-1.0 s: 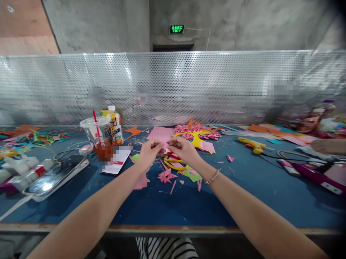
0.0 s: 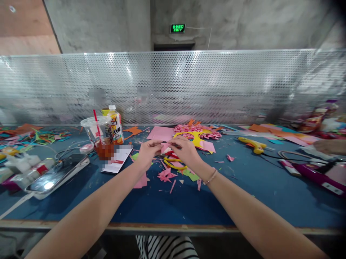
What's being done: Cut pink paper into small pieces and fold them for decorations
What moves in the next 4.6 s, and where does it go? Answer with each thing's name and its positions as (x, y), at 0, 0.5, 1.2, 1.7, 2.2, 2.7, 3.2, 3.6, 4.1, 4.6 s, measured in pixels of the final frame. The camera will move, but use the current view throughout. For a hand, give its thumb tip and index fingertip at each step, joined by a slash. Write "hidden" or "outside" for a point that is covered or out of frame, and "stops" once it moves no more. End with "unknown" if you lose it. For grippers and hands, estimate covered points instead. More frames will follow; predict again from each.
left hand: (165, 145)/(163, 141) (165, 146)/(163, 144) (163, 146)/(162, 144) (163, 145)/(162, 143) (167, 147)/(167, 147) (164, 143)/(163, 142) (167, 147)/(164, 144) (168, 147)/(166, 145) (167, 147)/(166, 146) (170, 147)/(166, 149)
right hand: (171, 145)/(167, 143) (170, 147)/(166, 147) (170, 151)/(163, 152) (169, 144)/(166, 141) (169, 145)/(172, 151) (168, 148)/(164, 146) (170, 144)/(170, 144) stops

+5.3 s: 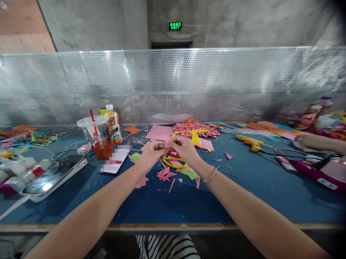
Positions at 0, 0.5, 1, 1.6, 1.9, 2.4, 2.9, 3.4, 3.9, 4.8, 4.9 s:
left hand: (170, 151)/(169, 145) (168, 147)/(167, 145) (166, 147)/(165, 145) (166, 144)/(163, 144) (168, 145)/(165, 146) (169, 148)/(167, 148) (169, 147)/(167, 147) (167, 144)/(162, 145) stops

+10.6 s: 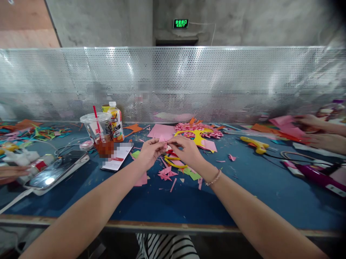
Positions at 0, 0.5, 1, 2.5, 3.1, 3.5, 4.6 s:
left hand: (166, 142)/(162, 142) (165, 142)/(162, 142) (166, 142)/(162, 142) (170, 147)/(166, 145) (170, 149)/(168, 148) (169, 145)/(169, 143) (166, 141)/(164, 142)
right hand: (171, 145)/(167, 144) (173, 146)/(164, 145) (175, 149)/(164, 147) (170, 146)/(173, 152) (173, 150)/(176, 153) (173, 144)/(175, 152) (170, 143)/(170, 143)

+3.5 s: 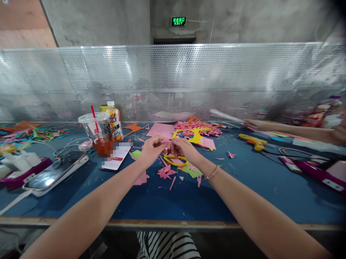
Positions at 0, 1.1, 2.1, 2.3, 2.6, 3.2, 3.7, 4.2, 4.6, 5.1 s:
right hand: (172, 142)/(174, 150) (169, 142)/(169, 142) stops

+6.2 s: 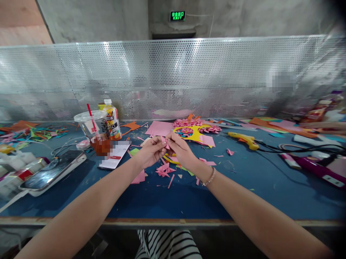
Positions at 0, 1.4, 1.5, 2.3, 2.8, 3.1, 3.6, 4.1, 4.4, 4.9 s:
small folded pink paper: (165, 142) (166, 143) (166, 143) (165, 139) (165, 138) (164, 138) (162, 135) (161, 136) (160, 136) (164, 142)
left hand: (167, 143)/(164, 142) (167, 143)/(164, 144) (167, 144)/(164, 144) (166, 141)/(164, 141) (166, 141)/(165, 143) (166, 141)/(164, 143) (165, 138)/(164, 141) (163, 137)/(162, 138) (163, 137)/(161, 140) (167, 142)/(162, 144)
right hand: (166, 140)/(168, 146) (169, 142)/(170, 146) (169, 143)/(169, 146) (169, 141)/(168, 141) (169, 142)/(168, 141) (169, 142)/(168, 142) (170, 141)/(165, 142) (173, 144)/(162, 141) (171, 140)/(163, 139) (167, 141)/(172, 147)

